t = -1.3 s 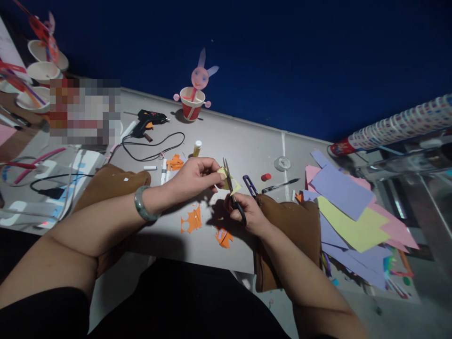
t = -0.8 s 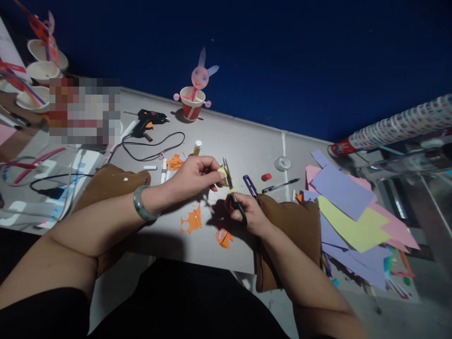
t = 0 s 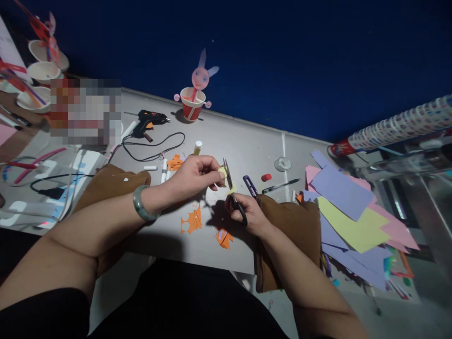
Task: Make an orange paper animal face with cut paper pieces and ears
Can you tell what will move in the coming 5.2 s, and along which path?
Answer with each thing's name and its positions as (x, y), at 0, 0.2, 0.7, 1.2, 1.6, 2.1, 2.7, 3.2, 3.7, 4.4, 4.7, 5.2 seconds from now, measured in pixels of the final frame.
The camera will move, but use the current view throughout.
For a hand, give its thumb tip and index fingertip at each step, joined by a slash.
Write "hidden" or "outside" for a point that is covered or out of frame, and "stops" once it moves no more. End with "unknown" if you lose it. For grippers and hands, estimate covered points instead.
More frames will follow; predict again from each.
black-handled scissors: (232, 192) (232, 192) (232, 192) (232, 192) (232, 192) (232, 192) (232, 191) (232, 192) (232, 192) (233, 193) (240, 197) (265, 194)
yellow paper scrap: (226, 186) (225, 186) (223, 185) (222, 184) (222, 184) (222, 183) (222, 183) (220, 184) (220, 183) (219, 191) (229, 195) (229, 207)
left hand: (226, 176)/(220, 179) (226, 175)/(219, 178) (225, 172)/(219, 176) (223, 170)/(218, 174) (223, 169)/(218, 172) (224, 171)/(218, 174) (224, 169)/(218, 172) (223, 167)/(216, 170) (221, 167)/(216, 169) (223, 166)/(214, 166) (225, 165)/(214, 166) (225, 169)/(215, 169)
right hand: (228, 213)/(233, 212) (229, 213)/(234, 212) (229, 214)/(235, 212) (228, 213)/(236, 212) (228, 213)/(236, 213) (229, 214)/(236, 212) (228, 213)/(235, 213) (229, 214)/(235, 213) (228, 214)/(234, 213) (229, 214)/(236, 214) (237, 225)/(241, 219) (289, 219)/(260, 221)

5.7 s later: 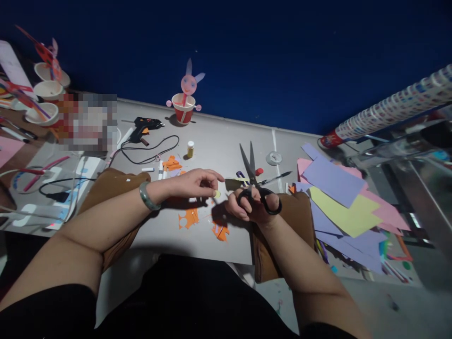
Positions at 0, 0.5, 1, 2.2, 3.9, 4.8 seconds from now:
black-handled scissors: (254, 182) (262, 170) (253, 169) (243, 176) (242, 180) (237, 178)
yellow paper scrap: (234, 185) (244, 183) (243, 186) (228, 226) stops
small yellow paper circle: (217, 193) (214, 178) (215, 174) (220, 180) (230, 192) (226, 191)
left hand: (216, 194)/(213, 195) (213, 181)/(211, 181) (216, 176)/(210, 176) (219, 180)/(216, 183) unknown
right hand: (274, 196)/(252, 211) (249, 176)/(264, 181) (254, 179)/(262, 181) (226, 188)/(227, 185) (225, 195)/(227, 191) (221, 194)/(231, 193)

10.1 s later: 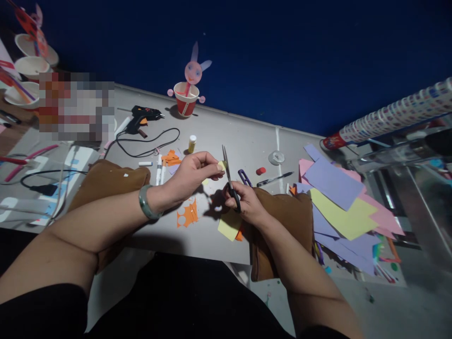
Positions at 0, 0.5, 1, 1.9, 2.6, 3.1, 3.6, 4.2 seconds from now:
small yellow paper circle: (221, 166) (220, 165) (220, 164) (218, 163) (219, 161) (217, 161) stops
left hand: (223, 167)/(217, 169) (223, 165)/(217, 167) (222, 164)/(216, 166) (220, 161)/(215, 163) (223, 162)/(216, 162) (222, 162)/(215, 165) (219, 162)/(214, 164) (218, 159)/(213, 161)

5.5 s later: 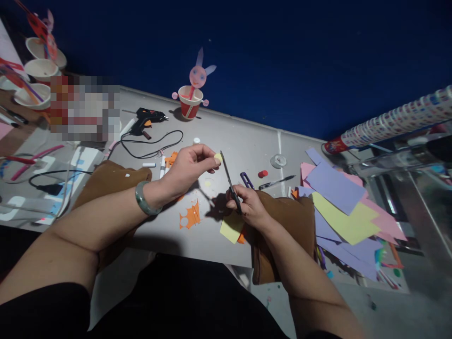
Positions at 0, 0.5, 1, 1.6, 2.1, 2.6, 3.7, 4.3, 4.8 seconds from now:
small yellow paper circle: (218, 158) (217, 156) (221, 163) (225, 170) (224, 170) (224, 170) (222, 169) stops
left hand: (221, 160)/(216, 162) (220, 157)/(215, 159) (223, 165)/(218, 168) (226, 172)/(221, 173) (226, 172)/(220, 173) (226, 171)/(220, 173) (225, 168)/(220, 170) stops

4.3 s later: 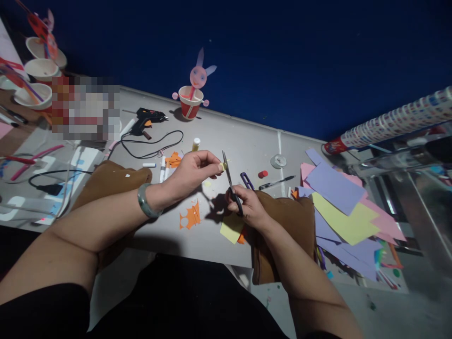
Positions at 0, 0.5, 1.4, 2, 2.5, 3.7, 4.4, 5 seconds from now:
left hand: (224, 166)/(219, 168) (225, 167)/(219, 169) (223, 165)/(219, 166) (221, 156)/(219, 165) (222, 164)/(218, 165) (221, 162)/(217, 164) (218, 158)/(215, 160) (220, 162)/(216, 162)

